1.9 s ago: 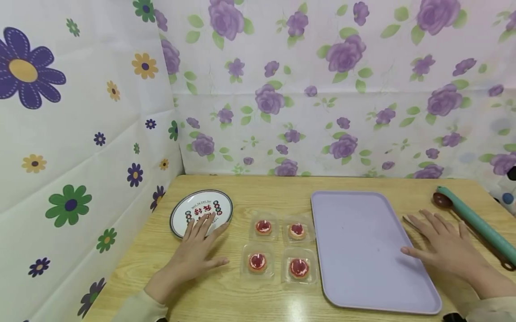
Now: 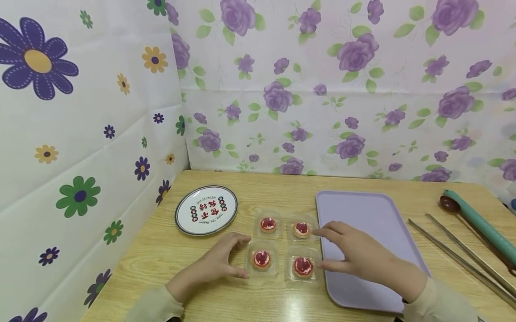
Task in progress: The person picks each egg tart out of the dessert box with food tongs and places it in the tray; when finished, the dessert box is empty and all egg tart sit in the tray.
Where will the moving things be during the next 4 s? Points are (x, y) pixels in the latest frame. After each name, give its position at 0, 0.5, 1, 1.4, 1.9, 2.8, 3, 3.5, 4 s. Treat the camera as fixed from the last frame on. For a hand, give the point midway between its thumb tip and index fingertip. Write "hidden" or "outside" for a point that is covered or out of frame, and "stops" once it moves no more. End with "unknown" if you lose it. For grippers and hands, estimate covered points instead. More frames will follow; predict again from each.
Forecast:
clear plastic dessert box lid: (261, 259) (261, 259) (261, 259) (261, 257) (261, 257) (262, 254) (264, 252) (278, 248) (276, 252)
left hand: (248, 253) (251, 256) (251, 256) (251, 257) (251, 256) (252, 255) (251, 254) (252, 249) (266, 254)
right hand: (309, 245) (278, 245) (258, 251) (252, 254) (251, 255) (250, 248) (253, 246) (265, 243) (274, 245)

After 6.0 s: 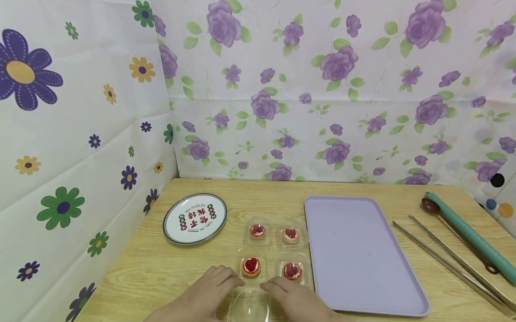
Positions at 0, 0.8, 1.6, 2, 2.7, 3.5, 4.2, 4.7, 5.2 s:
left hand: (242, 301) (241, 299) (252, 275) (265, 267) (274, 263) (276, 265) (276, 266) (277, 265) (275, 259)
right hand: (258, 301) (256, 301) (271, 276) (282, 260) (286, 257) (282, 265) (282, 265) (286, 259) (289, 256)

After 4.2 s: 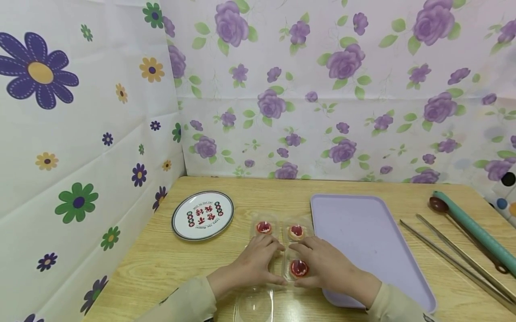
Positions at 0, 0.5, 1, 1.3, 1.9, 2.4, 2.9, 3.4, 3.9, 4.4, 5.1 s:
clear plastic dessert box lid: (299, 267) (300, 264) (300, 258) (301, 260) (297, 270) (302, 274) (302, 291) (303, 303) stops
left hand: (282, 262) (283, 261) (281, 255) (285, 258) (292, 267) (292, 270) (289, 286) (288, 296) (288, 296) (289, 297) (282, 286)
right hand: (288, 262) (292, 255) (296, 253) (298, 254) (299, 257) (307, 263) (310, 281) (308, 298) (306, 299) (305, 299) (312, 289)

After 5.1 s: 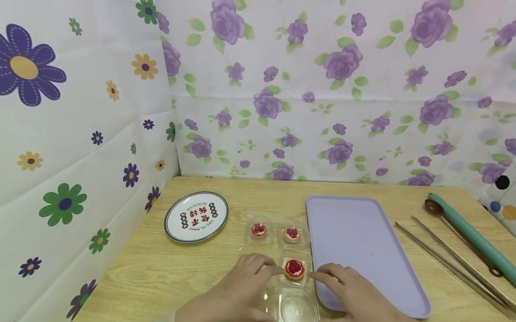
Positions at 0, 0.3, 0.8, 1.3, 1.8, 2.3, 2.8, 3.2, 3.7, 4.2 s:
clear plastic dessert box lid: (258, 230) (258, 230) (258, 230) (258, 230) (258, 230) (258, 230) (257, 229) (257, 228) (258, 226) (263, 215)
left hand: (277, 290) (269, 278) (251, 236) (245, 223) (247, 223) (248, 226) stops
right hand: (307, 293) (308, 282) (304, 259) (288, 237) (273, 224) (260, 223) (253, 224) (252, 224) (254, 220) (256, 210)

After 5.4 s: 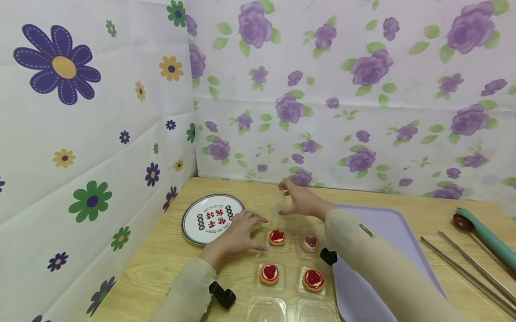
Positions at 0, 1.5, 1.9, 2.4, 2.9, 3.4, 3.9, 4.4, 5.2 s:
clear plastic dessert box lid: (283, 201) (280, 211) stops
right hand: (276, 197) (281, 207) (280, 207) (282, 201) (289, 207) (303, 220) (307, 234) stops

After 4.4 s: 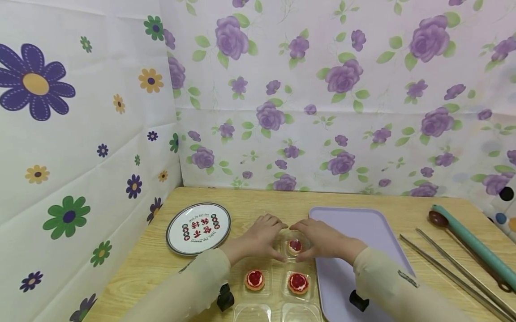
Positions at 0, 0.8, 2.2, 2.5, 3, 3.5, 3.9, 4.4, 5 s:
clear plastic dessert box lid: (295, 244) (296, 243) (319, 214) (313, 211) (297, 214) (296, 219) stops
right hand: (289, 241) (291, 238) (306, 205) (301, 203) (291, 208) (295, 211) (297, 213) (296, 213) (302, 210)

